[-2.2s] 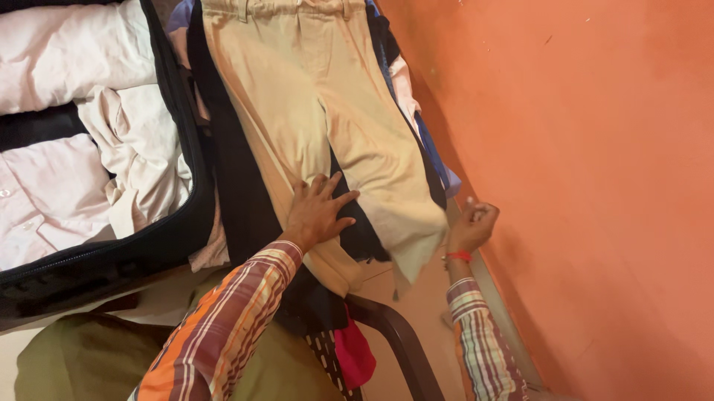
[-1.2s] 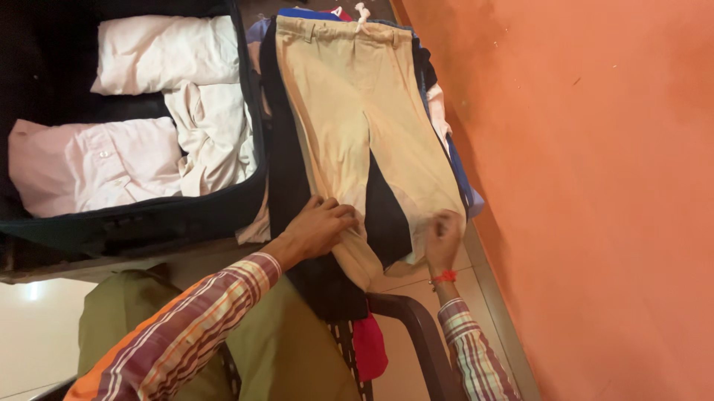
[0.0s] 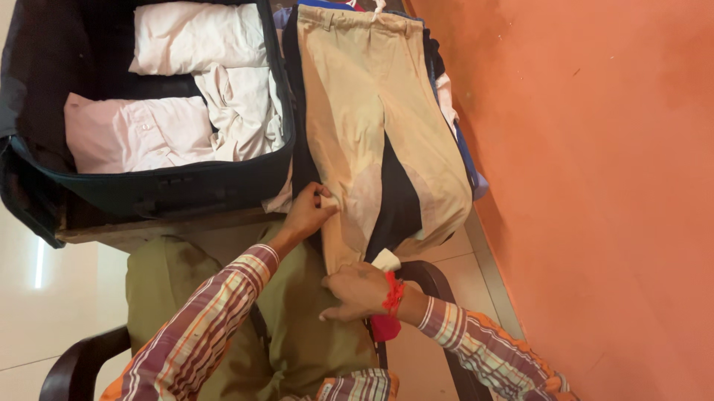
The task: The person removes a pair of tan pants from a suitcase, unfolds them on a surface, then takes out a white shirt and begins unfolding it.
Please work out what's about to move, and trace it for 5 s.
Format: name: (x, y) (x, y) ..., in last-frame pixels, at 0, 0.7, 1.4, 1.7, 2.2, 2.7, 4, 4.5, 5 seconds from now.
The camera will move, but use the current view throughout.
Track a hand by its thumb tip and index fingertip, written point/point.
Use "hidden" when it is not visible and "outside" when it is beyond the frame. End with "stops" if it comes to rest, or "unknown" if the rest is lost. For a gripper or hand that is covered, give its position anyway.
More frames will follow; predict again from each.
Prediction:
white shirt with dark buttons: (241, 111) (241, 111) (241, 111) (241, 111) (241, 111) (241, 111) (257, 110) stops
left hand: (336, 206)/(328, 196) (329, 219)/(330, 181) (338, 224)/(328, 186) (332, 218)/(314, 195) (330, 227)/(327, 204) (330, 236)/(323, 231) (270, 139)/(247, 147) (262, 126)/(249, 129) (236, 78)/(263, 100)
right hand: (326, 315)/(331, 284) (372, 270)/(363, 245) (340, 248)/(357, 251) (357, 233)/(379, 242) (358, 229)/(370, 242) (364, 224)/(371, 234) (345, 257)/(353, 253) (344, 258)/(345, 247) (342, 258)/(344, 250)

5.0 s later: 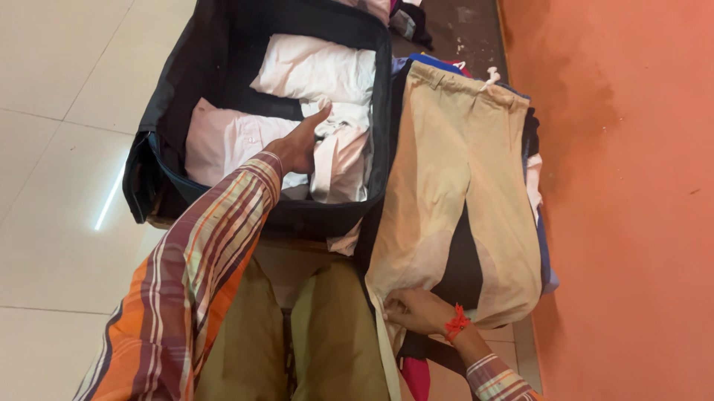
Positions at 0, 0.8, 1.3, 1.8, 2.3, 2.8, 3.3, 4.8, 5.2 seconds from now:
tan drawstring pants: (457, 192) (462, 216) (473, 248) (433, 363) stops
white shirt with dark buttons: (339, 150) (339, 148) (352, 237) (327, 254) (326, 257) (337, 291) (339, 319) (313, 340) (313, 343)
left hand: (333, 114)/(350, 138) (345, 121)/(345, 127) (335, 222)/(336, 209) (315, 291)/(311, 262) (268, 289)/(293, 249) (305, 339)/(295, 318) (335, 359)/(309, 295) (324, 312)/(316, 305) (329, 328)/(334, 316)
right hand: (387, 317)/(389, 306) (386, 315)/(389, 306) (382, 296)/(378, 286) (337, 326)/(330, 305) (356, 308)/(343, 296) (394, 308)/(359, 296) (417, 292)/(355, 276) (339, 314)/(346, 313) (352, 308)/(347, 300)

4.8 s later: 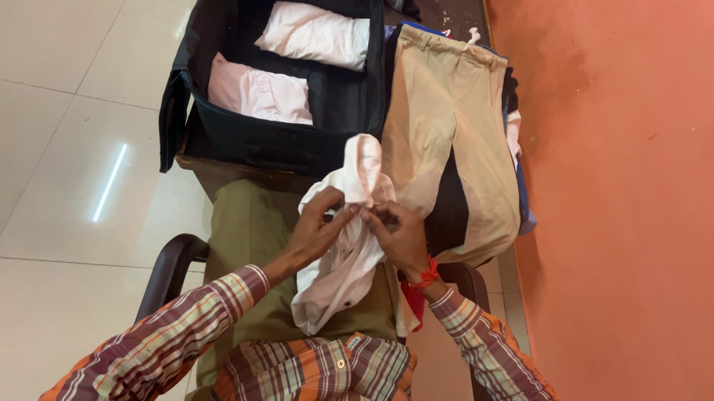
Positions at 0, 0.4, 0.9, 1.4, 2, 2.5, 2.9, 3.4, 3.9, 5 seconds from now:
left hand: (356, 209)/(347, 209) (361, 219)/(363, 215) (362, 215)/(360, 215) (364, 220)/(361, 214) (366, 226)/(367, 216) (359, 216)/(361, 212) (363, 219)/(359, 221) (350, 210)/(351, 219) (347, 207)/(352, 207) (352, 212)/(352, 205)
right hand: (367, 215)/(371, 218) (376, 212)/(371, 209) (363, 219)/(362, 215) (366, 223)/(372, 218) (369, 221)/(378, 214) (379, 217)/(373, 224) (367, 225)/(361, 224) (362, 222)/(357, 223) (371, 212)/(366, 213) (364, 221)/(376, 215)

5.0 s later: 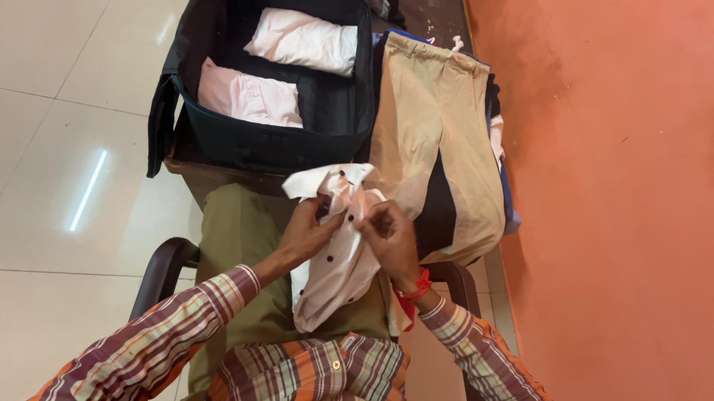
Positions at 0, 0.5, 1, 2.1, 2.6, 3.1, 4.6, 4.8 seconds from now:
left hand: (344, 214)/(343, 207) (359, 222)/(353, 212) (360, 224)/(346, 205) (352, 218)/(347, 216) (349, 217)/(345, 216) (356, 221)/(346, 217) (352, 222)/(341, 210) (357, 239)/(348, 227)
right hand: (355, 222)/(367, 216) (364, 221)/(367, 223) (367, 220)/(362, 215) (361, 221)/(360, 221) (359, 223)/(355, 223) (360, 220)/(359, 223) (376, 208)/(370, 208) (380, 205)/(375, 206)

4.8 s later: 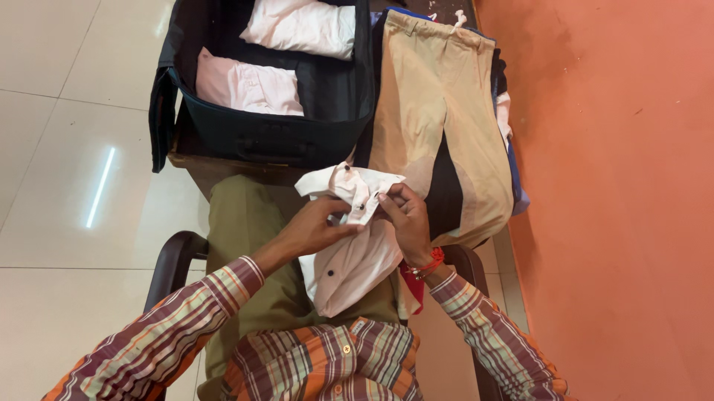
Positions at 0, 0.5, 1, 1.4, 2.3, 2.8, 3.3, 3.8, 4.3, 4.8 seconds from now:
left hand: (361, 229)/(352, 217) (353, 217)/(343, 217) (349, 203)/(351, 209) (350, 200)/(336, 195) (354, 210)/(347, 210) (353, 209)/(347, 206) (350, 209)/(348, 209) (353, 214)/(349, 211) (351, 211)/(350, 210) (345, 203)/(342, 203)
right hand: (383, 195)/(378, 196) (378, 199)/(376, 203) (351, 215)/(361, 209) (358, 212)/(357, 206) (361, 210)/(360, 208) (364, 210)/(358, 211) (363, 212)/(356, 211) (355, 215)/(356, 218) (357, 214)/(355, 216) (365, 207)/(362, 207)

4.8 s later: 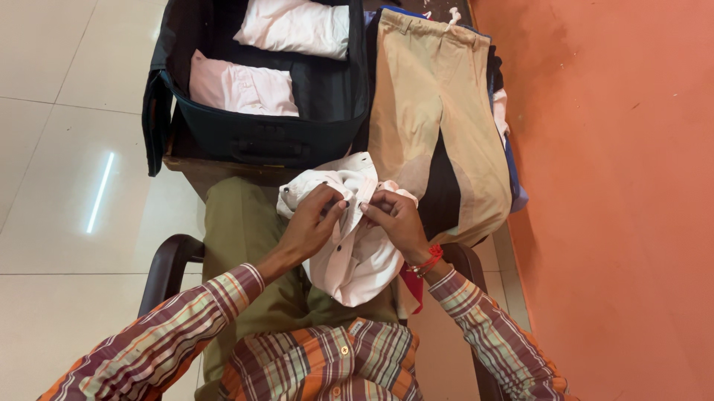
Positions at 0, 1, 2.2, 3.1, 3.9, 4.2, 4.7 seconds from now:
left hand: (345, 203)/(341, 203) (352, 228)/(340, 219) (350, 219)/(342, 213) stops

